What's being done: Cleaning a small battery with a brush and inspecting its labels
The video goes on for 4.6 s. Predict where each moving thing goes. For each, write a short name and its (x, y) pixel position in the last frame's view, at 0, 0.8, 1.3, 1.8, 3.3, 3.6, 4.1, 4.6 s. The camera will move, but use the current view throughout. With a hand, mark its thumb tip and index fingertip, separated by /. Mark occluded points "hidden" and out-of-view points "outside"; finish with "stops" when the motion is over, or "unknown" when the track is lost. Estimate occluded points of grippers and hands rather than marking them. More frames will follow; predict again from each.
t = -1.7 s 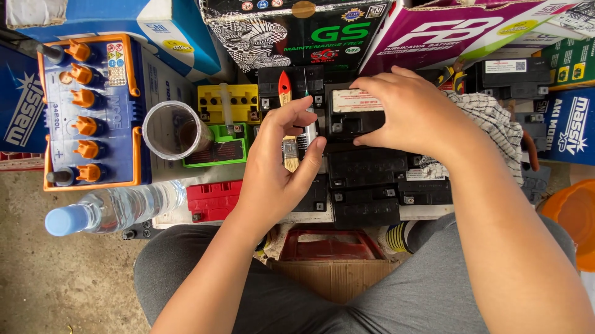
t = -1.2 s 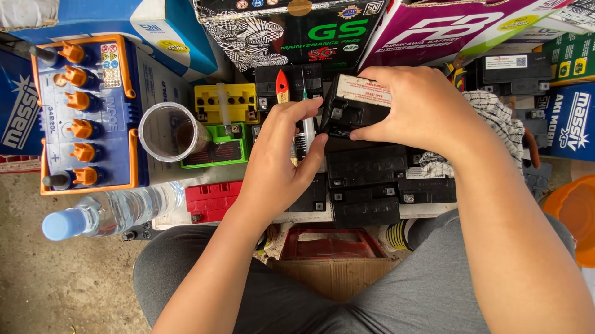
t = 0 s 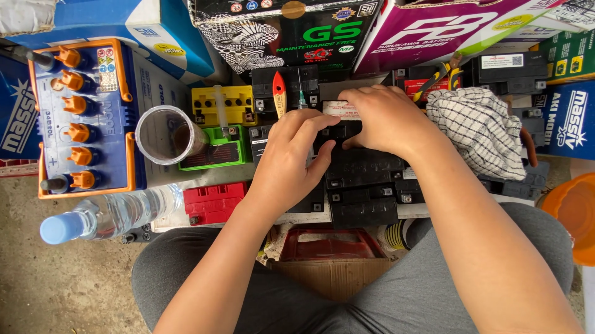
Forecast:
small black battery with white and red label: (342, 119) (357, 125) (357, 125) (345, 125) (353, 105) (353, 105) (355, 110) (361, 114)
screwdriver with black and yellow handle: hidden (396, 111) (413, 112) (444, 119) (444, 119) (399, 113) (427, 106) (432, 108)
left hand: (330, 142)/(337, 120) (329, 145)/(337, 126) (328, 142)/(334, 122) (308, 141)/(315, 120) (318, 143)/(325, 124) (328, 141)/(340, 124) (332, 119)/(371, 108) (344, 141)/(373, 104)
right hand: (343, 151)/(345, 95) (401, 125)/(406, 112) (414, 122)/(426, 103) (354, 133)/(353, 112) (401, 79)/(407, 75) (396, 122)/(408, 116) (434, 119)/(430, 98) (436, 119)/(435, 101)

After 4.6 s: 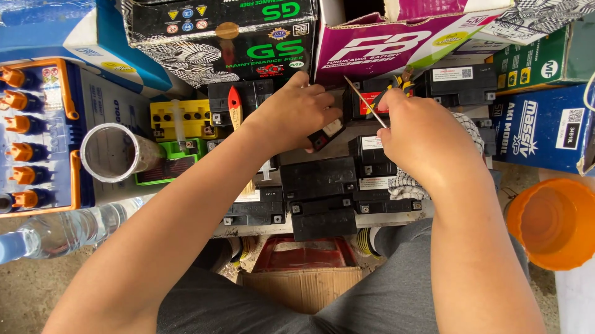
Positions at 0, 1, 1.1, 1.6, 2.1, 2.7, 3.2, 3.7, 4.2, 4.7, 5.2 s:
small black battery with white and red label: (324, 125) (329, 105) (330, 105) (320, 110) (313, 111) stops
screwdriver with black and yellow handle: (379, 121) (382, 110) (377, 104) (353, 98) (361, 107) stops
black and white checkered cloth: (465, 137) (465, 137) (465, 137) (465, 137) (465, 137) (477, 135) (395, 147) (395, 144) (417, 136) stops
clear water bottle with blue cap: (65, 232) (65, 232) (65, 232) (65, 232) (65, 232) (65, 232) (65, 232) (65, 232) (65, 232) (57, 241) (37, 229)
left hand: (308, 151)/(334, 115) (339, 131)/(322, 89) (339, 132)/(324, 84) (304, 140)/(313, 113) (270, 181)/(278, 144) (273, 141)/(312, 101) (328, 141)/(407, 116) (246, 228)/(272, 179) (122, 297)/(97, 283) (86, 249)/(3, 255) (55, 242)/(2, 248)
right hand: (384, 131)/(385, 113) (391, 120)/(384, 110) (387, 111)/(379, 103) (366, 107)/(355, 92) (412, 120)/(443, 73) (518, 103)/(520, 71) (415, 126)/(407, 112) (391, 147)/(411, 110) (223, 251)/(209, 229) outside outside

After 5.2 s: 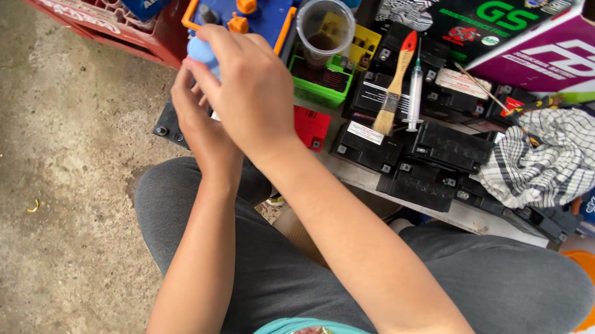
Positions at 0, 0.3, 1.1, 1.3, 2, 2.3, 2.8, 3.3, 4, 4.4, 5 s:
clear water bottle with blue cap: (206, 65) (202, 79) stops
left hand: (231, 82)/(193, 61) (242, 103)/(175, 74) (418, 173)/(427, 141) (429, 172)/(442, 145) (429, 165)/(440, 142) (428, 161)/(442, 140) (429, 156)/(432, 128) (428, 175)/(432, 141) (446, 192)/(450, 170) (444, 185)/(452, 167) (448, 206)/(449, 187)
right hand: (191, 63)/(201, 36) (221, 108)/(252, 39) (510, 161)/(548, 142) (524, 159)/(567, 139) (551, 158)/(578, 142) (585, 161)/outside (536, 159)/(558, 142) (414, 209)/(424, 173) (411, 202)/(422, 173) (445, 206)/(455, 171) (481, 249)/(471, 241)

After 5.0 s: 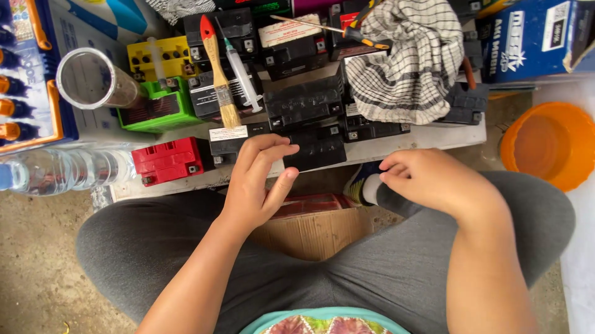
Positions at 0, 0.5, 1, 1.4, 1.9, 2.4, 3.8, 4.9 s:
black and white checkered cloth: (407, 60) (407, 60) (407, 60) (407, 60) (407, 60) (407, 60) (407, 60) (412, 49)
left hand: (292, 170)/(296, 148) (352, 212)/(358, 183) (380, 210)/(381, 191) (392, 193)/(388, 176) (389, 195)/(390, 177) (411, 187)/(402, 168) (417, 191)/(426, 171) (422, 135)/(451, 116)
right hand: (384, 178)/(382, 172) (378, 200)/(377, 198) (357, 173)/(364, 162) (358, 183)/(362, 168) (346, 173)/(342, 158) (335, 167)/(341, 149) (366, 155)/(359, 154) (355, 143)/(352, 146)

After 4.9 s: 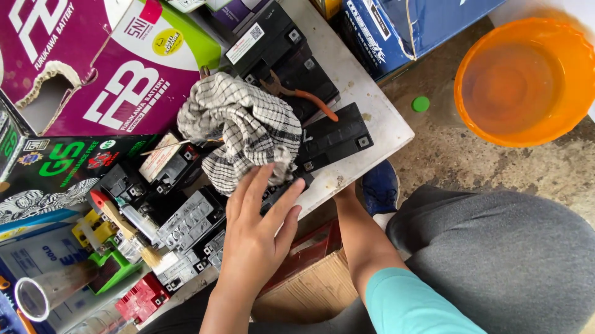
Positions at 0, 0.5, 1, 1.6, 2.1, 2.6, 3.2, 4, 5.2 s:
black and white checkered cloth: (242, 130) (211, 96) (222, 115) stops
black plastic battery cap strip: hidden hidden hidden (243, 216) (257, 204) (257, 206) (253, 208) (251, 212) (193, 251)
left hand: (294, 207)/(301, 183) (232, 151)/(212, 123) (228, 254)/(228, 239) (241, 248)/(232, 230) (257, 239)/(243, 216) (254, 237)/(237, 213) (266, 237)/(240, 212) (266, 234)/(240, 211) (90, 295)/(67, 274)
right hand: (324, 164)/(326, 165) (332, 180)/(335, 182) (346, 208)/(353, 217) (278, 197)/(275, 193) (285, 181)/(280, 174) (281, 187)/(274, 185) (277, 198)/(273, 186) (282, 224)/(262, 201) (160, 222)/(144, 193)

